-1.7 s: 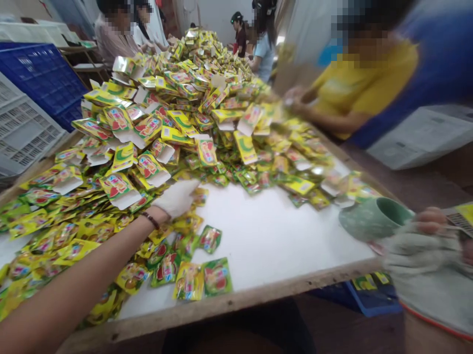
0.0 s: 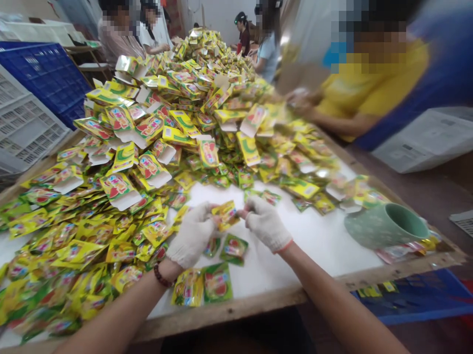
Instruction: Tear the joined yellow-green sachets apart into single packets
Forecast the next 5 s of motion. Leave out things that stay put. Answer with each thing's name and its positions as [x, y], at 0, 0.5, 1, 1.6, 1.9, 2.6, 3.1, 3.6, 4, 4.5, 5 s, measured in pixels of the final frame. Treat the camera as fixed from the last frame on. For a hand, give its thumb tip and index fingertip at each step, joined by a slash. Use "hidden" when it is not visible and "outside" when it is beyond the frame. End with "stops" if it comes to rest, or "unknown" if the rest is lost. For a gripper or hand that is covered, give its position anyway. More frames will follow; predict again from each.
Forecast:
small yellow-green carton: [151, 169] [151, 169] [151, 169] [151, 169] [162, 154] [216, 223] [214, 227] [221, 229] [225, 230] [222, 222] [239, 265]
yellow and green sachets: [225, 215] [226, 226] [227, 217] [230, 224] [231, 222] [241, 209] [238, 224] [237, 223] [237, 226] hidden hidden
left hand: [224, 214]/[222, 208] [223, 222]/[224, 216] [225, 220]/[219, 209] [223, 219]/[218, 212] [158, 178]/[173, 175] [213, 228]/[211, 216] [212, 230]/[212, 219] [219, 233]/[218, 221] [217, 232]/[220, 213] [224, 231]/[224, 210] [235, 258]/[230, 243]
right hand: [241, 211]/[248, 215] [242, 232]/[242, 236] [235, 213]/[245, 213] [224, 222]/[227, 214] [224, 221]/[230, 222] [239, 203]/[241, 202] [232, 221]/[233, 225] [235, 216]/[236, 220] [234, 218]/[239, 223] [225, 225]/[228, 209] [250, 248]/[247, 244]

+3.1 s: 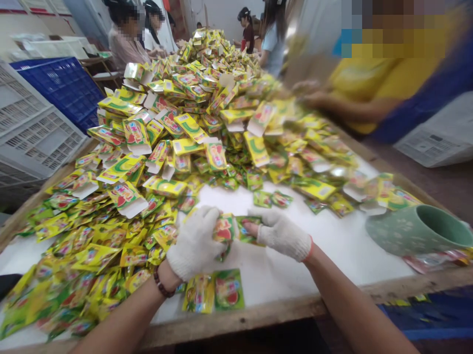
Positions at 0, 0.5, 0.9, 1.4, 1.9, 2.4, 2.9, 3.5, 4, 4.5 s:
small yellow-green carton: [223, 231] [230, 233] [234, 234] [230, 227] [251, 274] [249, 285] [250, 285] [295, 269] outside hidden
yellow and green sachets: hidden hidden hidden hidden hidden hidden hidden hidden [211, 217] [221, 220]
left hand: [221, 235]/[220, 223] [228, 238]/[227, 226] [226, 236]/[228, 217] [233, 236]/[233, 215] [245, 266]/[240, 249] [238, 264]/[243, 256] [241, 269]/[246, 271] [203, 220]/[205, 220] [221, 218]/[213, 222] [229, 225]/[218, 221]
right hand: [241, 226]/[242, 230] [244, 220]/[246, 225] [244, 223]/[249, 229] [234, 232]/[236, 214] [261, 255]/[258, 250] [255, 258]/[252, 257] [258, 262]/[255, 265] [323, 252]/[323, 250] [308, 205]/[301, 204] [258, 211]/[264, 206]

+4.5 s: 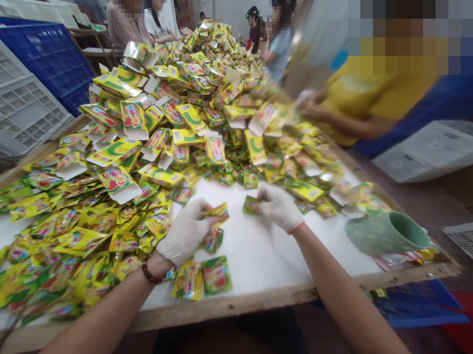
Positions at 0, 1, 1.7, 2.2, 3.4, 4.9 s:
small yellow-green carton: hidden hidden [224, 215] [219, 218] [226, 210] [243, 274]
yellow and green sachets: [217, 211] [232, 224] [241, 216] [240, 217] hidden hidden
left hand: [226, 217]/[215, 212] [195, 200]/[200, 194] [219, 220]/[221, 191] [214, 226]/[213, 211] [219, 223]/[217, 206] [235, 255]/[237, 256]
right hand: [252, 206]/[259, 202] [229, 224]/[231, 219] [239, 213]/[241, 208] [241, 211]/[243, 212] [238, 214]/[234, 208] [246, 250]/[244, 256]

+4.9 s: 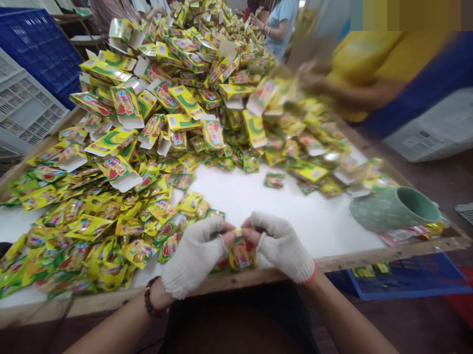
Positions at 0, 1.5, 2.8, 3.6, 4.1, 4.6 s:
small yellow-green carton: [242, 251] [319, 226] stops
small yellow-green carton: [118, 171] [118, 171] hidden [215, 209] [217, 211] [220, 206]
left hand: [234, 234]/[236, 235] [214, 193]/[210, 197] unknown
right hand: [245, 229]/[243, 235] [237, 197]/[238, 198] [227, 192]/[230, 191] [233, 198]/[233, 202] [234, 197]/[234, 198] [226, 211]/[230, 219]

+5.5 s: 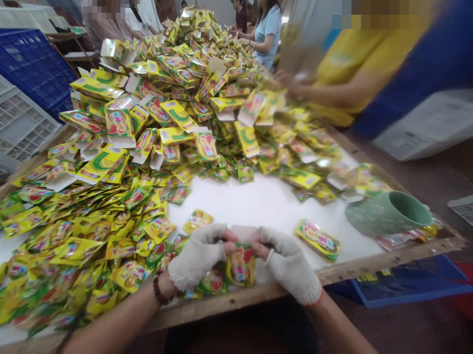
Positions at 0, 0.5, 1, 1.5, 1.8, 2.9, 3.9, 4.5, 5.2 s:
small yellow-green carton: [240, 263] [240, 266] [237, 268] [233, 235] [260, 239] [324, 227] stops
small yellow-green carton: [205, 146] [205, 146] [205, 146] [205, 146] [205, 146] [205, 146] [202, 143] [205, 213] [207, 216]
yellow and green sachets: hidden hidden hidden hidden hidden [213, 192] [221, 198] [225, 205] [219, 207]
left hand: [240, 246]/[235, 240] [238, 241]/[236, 245] [227, 255]/[234, 259] [241, 243]/[244, 237] [239, 253]/[236, 234] [179, 191]/[178, 188] [205, 151]/[193, 143] [203, 217]/[206, 197] [194, 223]/[205, 200]
right hand: [252, 243]/[250, 242] [247, 241]/[245, 247] [249, 256]/[236, 254] [247, 216]/[244, 208] [270, 220]/[263, 216] [216, 188]/[222, 202] [214, 191]/[220, 193] [219, 197]/[220, 200] [215, 206]/[223, 209]

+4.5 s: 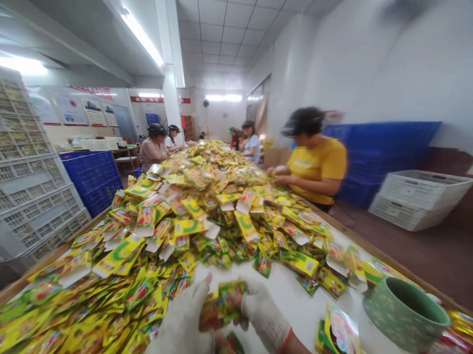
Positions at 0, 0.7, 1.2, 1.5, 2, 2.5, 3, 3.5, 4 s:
small yellow-green carton: [211, 313] [213, 318] [215, 318] [215, 317] [216, 315] [231, 350] outside outside outside
yellow and green sachets: [232, 300] [226, 303] [228, 308] [227, 306] [227, 306] hidden hidden hidden hidden
left hand: [209, 318]/[213, 290] [198, 329]/[212, 293] [195, 329]/[213, 293] [201, 325]/[213, 293] [210, 326]/[215, 291] [229, 328]/[227, 302] outside outside/[244, 349] outside
right hand: [227, 289]/[227, 293] [222, 302]/[230, 305] [227, 306]/[240, 311] [231, 305]/[241, 311] [230, 308]/[225, 305] [234, 329]/[229, 332] outside outside outside

